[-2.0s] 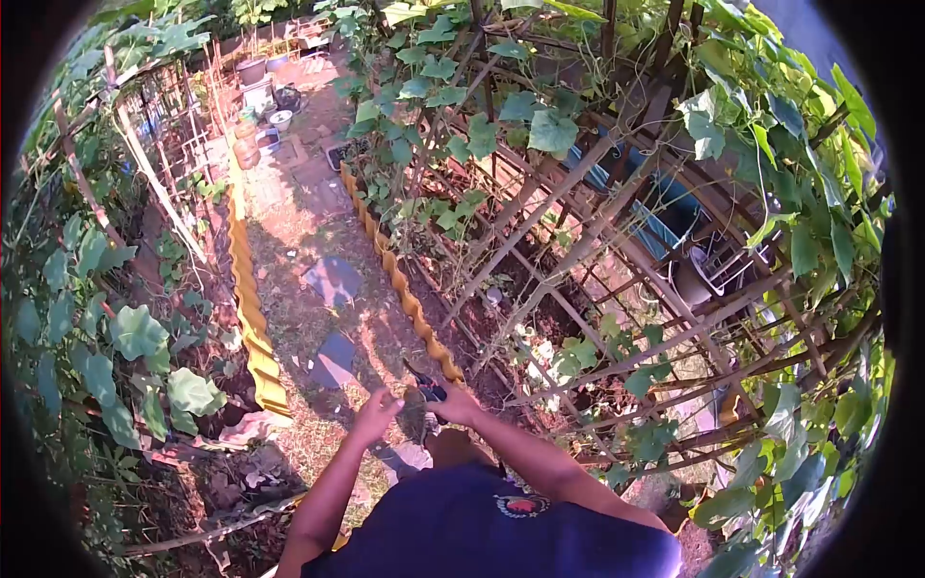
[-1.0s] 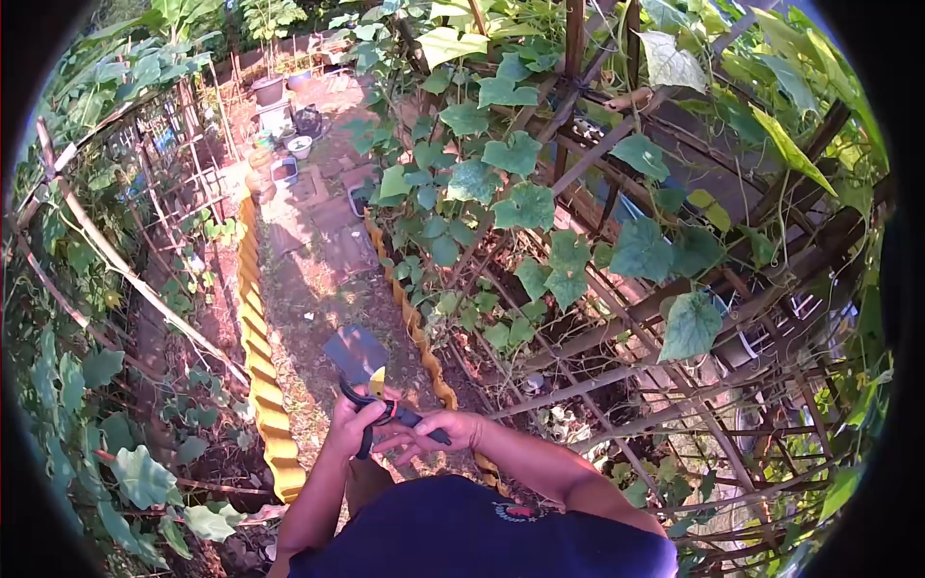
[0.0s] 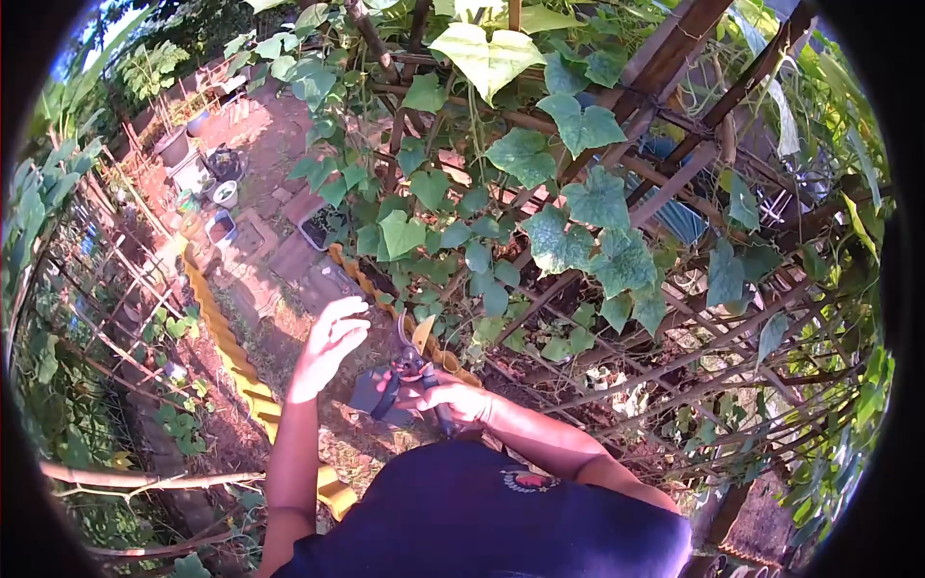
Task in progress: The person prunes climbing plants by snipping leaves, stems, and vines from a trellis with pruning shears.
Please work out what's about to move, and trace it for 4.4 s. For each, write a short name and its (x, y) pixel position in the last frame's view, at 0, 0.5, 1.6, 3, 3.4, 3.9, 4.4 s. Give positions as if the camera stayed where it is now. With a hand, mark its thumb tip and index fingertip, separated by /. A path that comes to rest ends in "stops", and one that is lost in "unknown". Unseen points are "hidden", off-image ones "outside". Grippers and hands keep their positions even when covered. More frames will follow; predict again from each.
black pruning shears: (410, 367) (456, 172) (463, 115) (406, 238) (425, 323) (452, 415) (474, 481)
large yellow-green leaf with stalk: (487, 58) (487, 58) (498, 49) (307, 175) (287, 328) (322, 377) (305, 351)
left hand: (363, 336)/(357, 301) (478, 94)/(500, 47) (466, 61)/(489, 46) (279, 171)/(276, 160) (268, 315)/(280, 314) (320, 372)/(319, 366) (300, 335)/(303, 333)
right hand: (421, 404)/(387, 376) (457, 176)/(430, 172) (470, 125)/(434, 114) (413, 253)/(388, 252) (420, 331)/(418, 333) (472, 479)/(483, 490) (460, 476)/(469, 483)

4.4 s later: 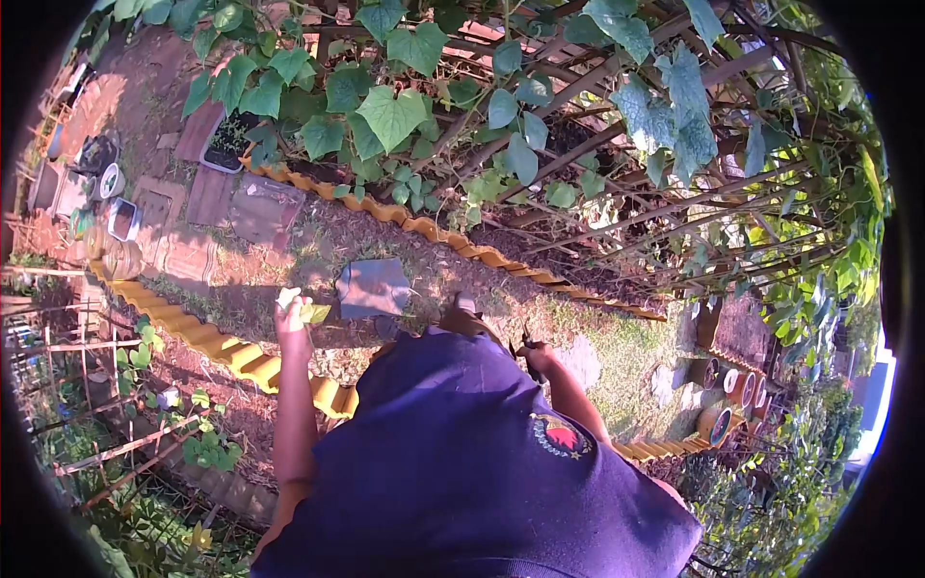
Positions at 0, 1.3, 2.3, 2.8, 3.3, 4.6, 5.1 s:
black pruning shears: (529, 353) (540, 277) (422, 119) (417, 116) (440, 125) (547, 275) (568, 289)
large yellow-green leaf with stalk: (312, 312) (444, 186) hidden hidden hidden hidden hidden
left hand: (296, 298)/(296, 292) (424, 170)/(417, 133) (405, 187)/(412, 146) (401, 188)/(409, 144) (403, 193)/(408, 150) (418, 275)/(414, 260) (496, 260)/(495, 259)
right hand: (517, 353)/(523, 356) (534, 290)/(541, 275) (413, 138)/(441, 132) (409, 133)/(435, 129) (432, 140)/(457, 130) (544, 282)/(546, 281) (566, 293)/(563, 298)

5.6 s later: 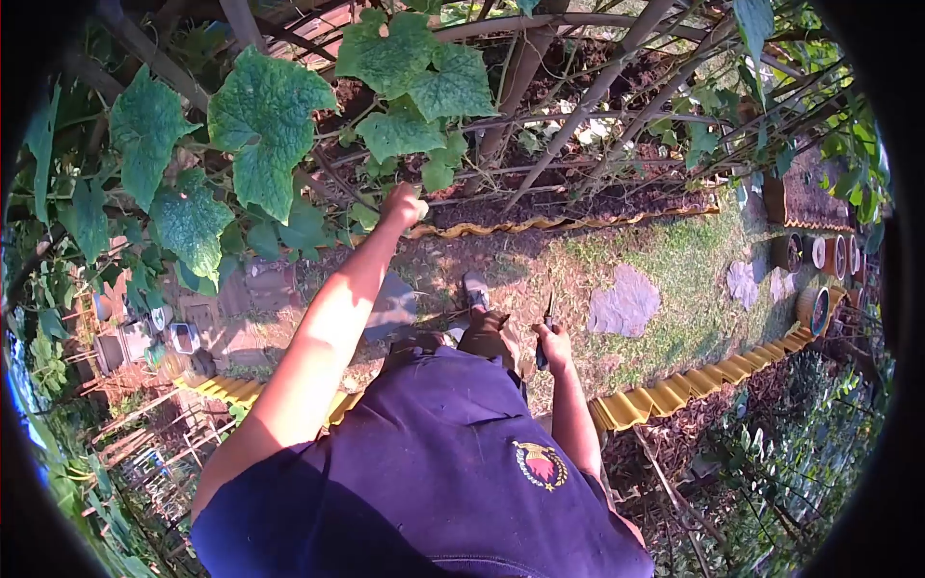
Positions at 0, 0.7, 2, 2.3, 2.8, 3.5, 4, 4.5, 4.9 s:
black pruning shears: (546, 327) (545, 360) (486, 229) (480, 205) (476, 195) (479, 215) (472, 206) stops
small green vine leaves: (438, 173) (438, 173) (438, 173) (442, 172) (442, 177) (444, 193) (451, 193) (451, 201) (450, 206)
left hand: (420, 206)/(410, 192) (426, 165)/(408, 149) (436, 204)/(400, 188) (432, 178)/(427, 177) (432, 178)/(429, 183) (430, 194)/(432, 172) (435, 199)/(442, 177) (437, 209)/(444, 189) (437, 215)/(442, 195)
right hand: (536, 326)/(540, 334) (537, 356)/(537, 363) (481, 240)/(486, 237) (477, 215)/(482, 214) (472, 204)/(478, 201) (476, 223)/(480, 221) (469, 213)/(472, 216) (466, 214)/(468, 218) (460, 214)/(464, 218)

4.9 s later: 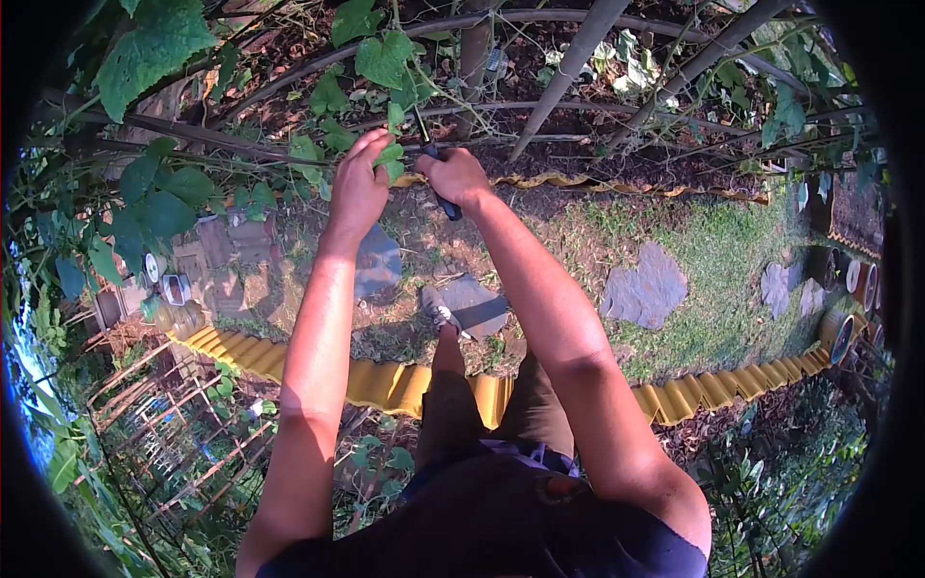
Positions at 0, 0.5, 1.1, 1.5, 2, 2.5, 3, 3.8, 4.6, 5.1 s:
black pruning shears: (429, 150) (427, 154) (435, 171) (509, 310) (567, 330) (618, 377) (576, 367) hidden hidden hidden
small green vine leaves: (390, 153) (388, 163) (374, 175) (373, 174) hidden hidden hidden hidden hidden hidden
left hand: (379, 167)/(388, 137) (377, 174)/(388, 147) (364, 191)/(373, 165) (362, 185)/(366, 164) (431, 277)/(429, 251) (423, 442)/(424, 431) (428, 439)/(431, 428) (463, 457)/(467, 453) (456, 483)/(447, 454) outside/(445, 560)
right hand: (419, 164)/(430, 170) (418, 167)/(429, 175) (424, 183)/(439, 188) (498, 315)/(511, 321) (561, 333)/(563, 339) (610, 390)/(617, 390) (568, 385)/(573, 379) (598, 353)/(602, 347) (584, 334)/(596, 325) (570, 315)/(589, 310)

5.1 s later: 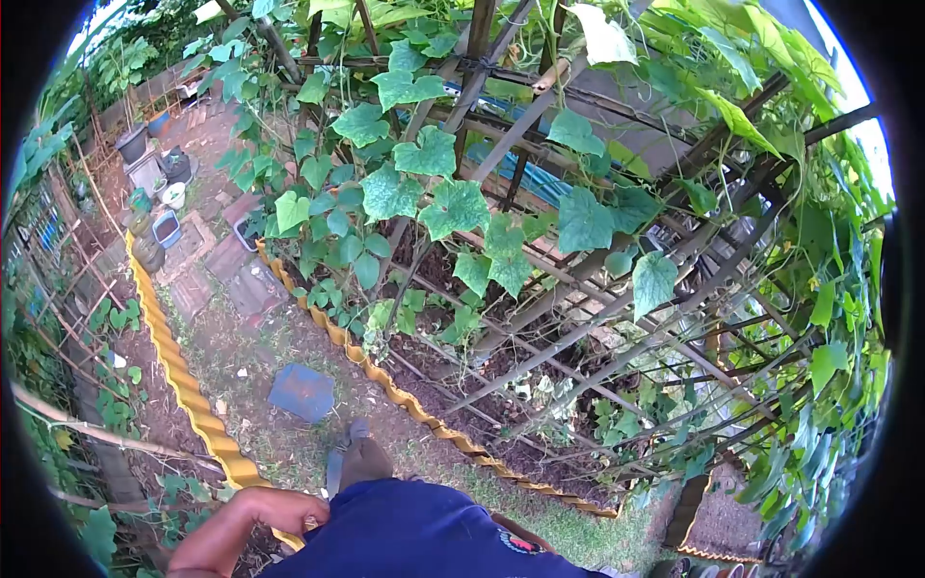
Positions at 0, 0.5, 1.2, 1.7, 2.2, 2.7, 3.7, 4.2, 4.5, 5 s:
black pruning shears: hidden hidden (438, 422) (492, 365) (526, 384) (533, 392) (530, 405) stops
left hand: (308, 543)/(328, 533) (265, 437)/(286, 443) (306, 342)/(316, 342) (496, 265)/(513, 243) (558, 205)/(562, 197) (568, 197)/(573, 201) (582, 175)/(583, 173) (600, 186)/(604, 186) (603, 187)/(609, 193) (592, 181)/(602, 188)
right hand: (451, 475)/(459, 484) (450, 454)/(460, 468) (423, 427)/(435, 435) (482, 373)/(490, 360) (515, 391)/(515, 386) (520, 403)/(520, 400) (518, 414)/(520, 406) (518, 411)/(519, 408) stops

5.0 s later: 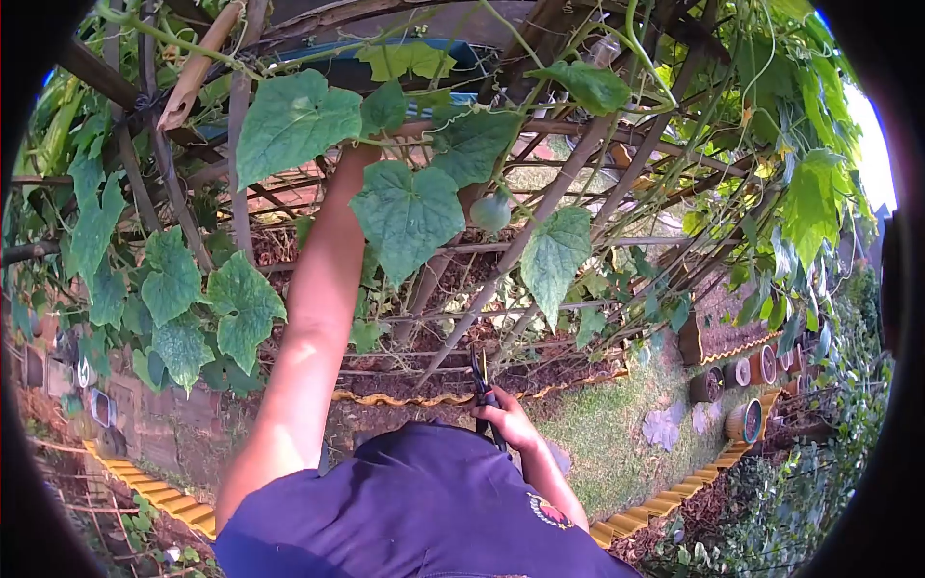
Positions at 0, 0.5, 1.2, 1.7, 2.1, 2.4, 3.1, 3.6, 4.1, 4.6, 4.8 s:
black pruning shears: (484, 394) (460, 371) (403, 338) (350, 233) (343, 215) (345, 211) (370, 217) (346, 210) (361, 198) (362, 202) (358, 210)
left hand: (399, 114)/(419, 113) (347, 143)/(355, 138) (334, 152)/(339, 149) (326, 155)/(332, 152) (328, 155)/(331, 153) (329, 155)/(332, 154) (344, 152)/(345, 155) (338, 165)/(341, 165) (349, 167)/(353, 169) (350, 177)/(352, 183) (346, 177)/(348, 182)
right hand: (477, 411)/(475, 402) (454, 394)/(452, 376) (406, 364)/(391, 343) (355, 238)/(342, 255) (340, 214)/(344, 233) (339, 210)/(343, 223) (366, 226)/(367, 234) (355, 205)/(339, 230) (357, 189)/(356, 208) (359, 191)/(358, 209) (356, 195)/(355, 217)

